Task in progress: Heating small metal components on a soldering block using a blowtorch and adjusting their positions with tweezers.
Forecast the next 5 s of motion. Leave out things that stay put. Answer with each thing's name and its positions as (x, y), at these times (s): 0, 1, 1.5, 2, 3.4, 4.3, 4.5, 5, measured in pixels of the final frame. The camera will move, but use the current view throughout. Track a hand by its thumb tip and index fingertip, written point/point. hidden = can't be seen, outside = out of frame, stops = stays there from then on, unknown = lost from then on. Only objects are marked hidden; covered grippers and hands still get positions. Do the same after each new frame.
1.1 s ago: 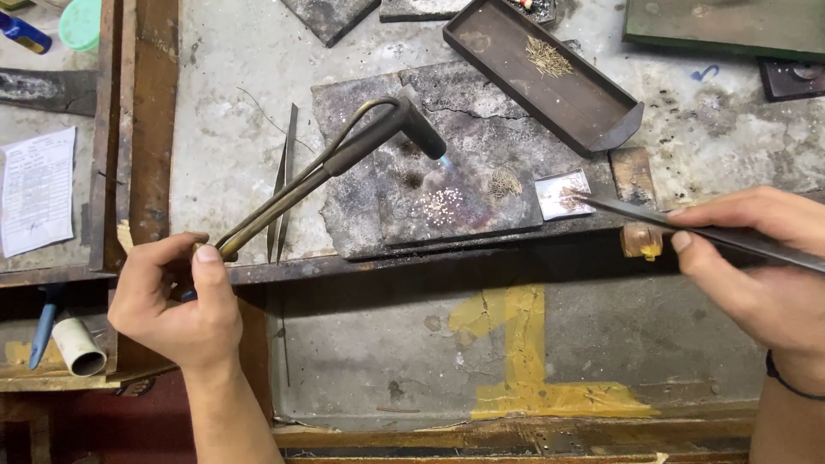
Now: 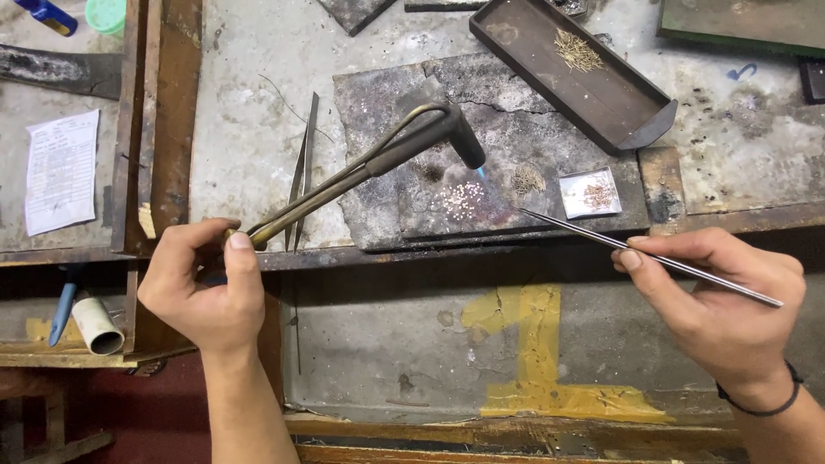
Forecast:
long steel tweezers: (651, 256) (595, 255) (593, 255) (590, 254) (685, 262) (638, 250) (611, 253) (588, 249)
right hand: (625, 251)/(643, 242) (584, 260)/(594, 251) (581, 259)/(592, 253) (579, 259)/(587, 253) (650, 249)/(668, 236) (617, 245)/(629, 238) (593, 255)/(606, 246) (576, 252)/(585, 243)

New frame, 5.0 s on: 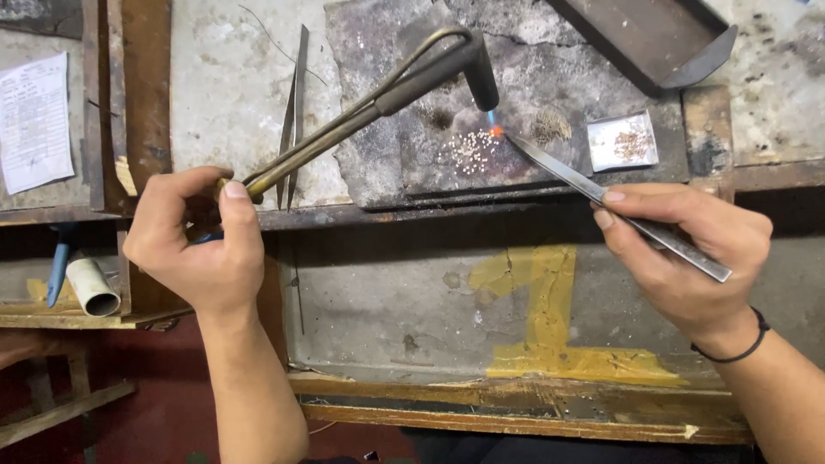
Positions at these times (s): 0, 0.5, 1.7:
brass blowtorch with black head: (366, 112) (365, 110) (342, 104)
long steel tweezers: (616, 206) (614, 203) (646, 211)
left hand: (228, 183)/(227, 178) (229, 182)/(225, 178) (200, 187)/(201, 184)
right hand: (602, 209)/(613, 199) (600, 207)/(614, 200) (623, 207)/(634, 197)

